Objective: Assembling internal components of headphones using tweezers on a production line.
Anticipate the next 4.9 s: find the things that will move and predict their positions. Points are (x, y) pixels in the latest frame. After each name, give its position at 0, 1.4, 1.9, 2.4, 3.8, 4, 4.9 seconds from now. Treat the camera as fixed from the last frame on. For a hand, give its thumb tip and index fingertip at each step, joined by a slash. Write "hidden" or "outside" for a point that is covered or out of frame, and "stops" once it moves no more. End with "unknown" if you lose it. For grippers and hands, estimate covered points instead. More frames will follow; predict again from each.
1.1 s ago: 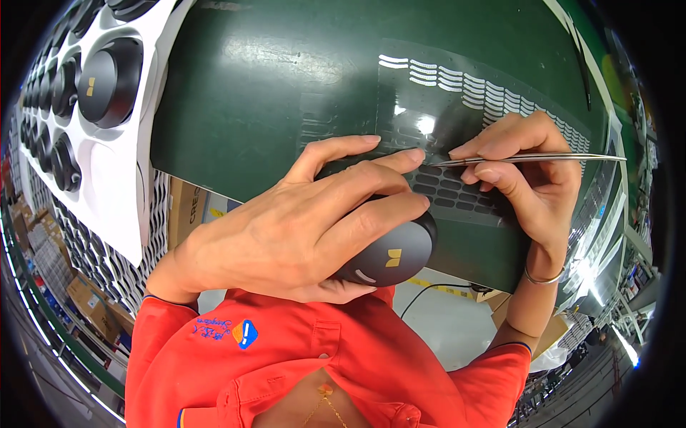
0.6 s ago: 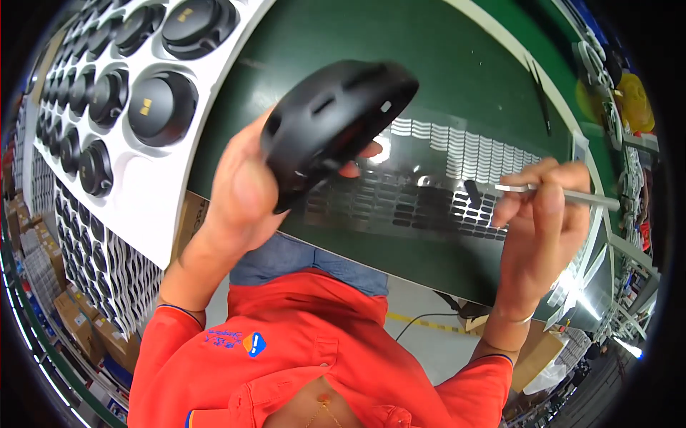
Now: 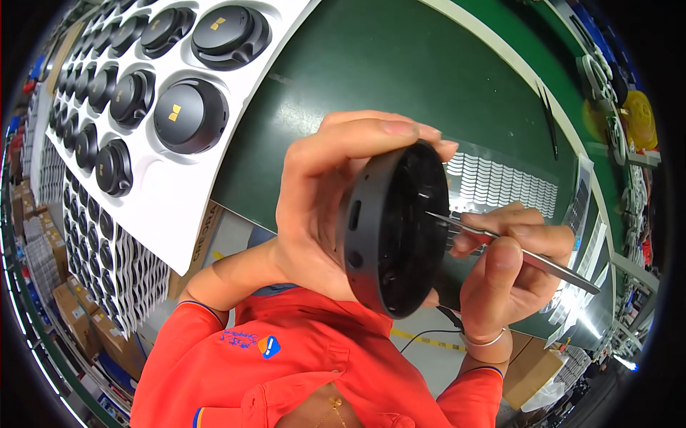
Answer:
black headphone earcup shell with gold logo: (397, 228) (383, 245) (384, 264) (378, 252) (150, 220) stops
black headphone earcup shell with gold logo: (190, 116) (190, 116) (190, 116) (190, 116) (190, 116) (193, 118) (412, 234)
metal tweezers: (517, 251) (508, 255) (485, 301) (489, 287) (541, 357) (544, 351) (507, 158)
left hand: (431, 280)/(389, 93) (400, 230)/(395, 147) (405, 222)/(416, 129) (404, 229)/(412, 121) (154, 182)/(157, 115) (189, 151)/(192, 76) (385, 258)/(421, 192)
right hand: (486, 246)/(516, 226) (474, 247)/(506, 228) (448, 299)/(483, 273) (462, 312)/(504, 274) (543, 338)/(546, 268) (547, 331)/(547, 259) (493, 147)/(481, 145)

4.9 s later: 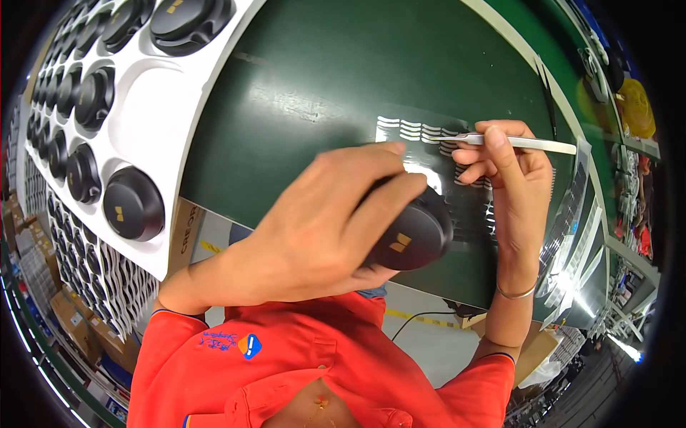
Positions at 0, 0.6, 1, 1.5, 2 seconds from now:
black headphone earcup shell with gold logo: (407, 225) (419, 245) (418, 241) (416, 200) (426, 151)
metal tweezers: (507, 141) (526, 152) (520, 143) (544, 171) (545, 231)
thin white curved adhesive strip: (431, 139) (431, 139) (438, 137) (462, 155) (432, 208)
left hand: (377, 251)/(417, 178) (388, 264)/(436, 194) (387, 264)/(431, 190) (397, 234)/(421, 150) (408, 178)/(403, 94)
right hand: (493, 130)/(479, 128) (501, 137)/(496, 131) (500, 125)/(486, 124) (550, 161)/(525, 150) (524, 216)/(523, 200)

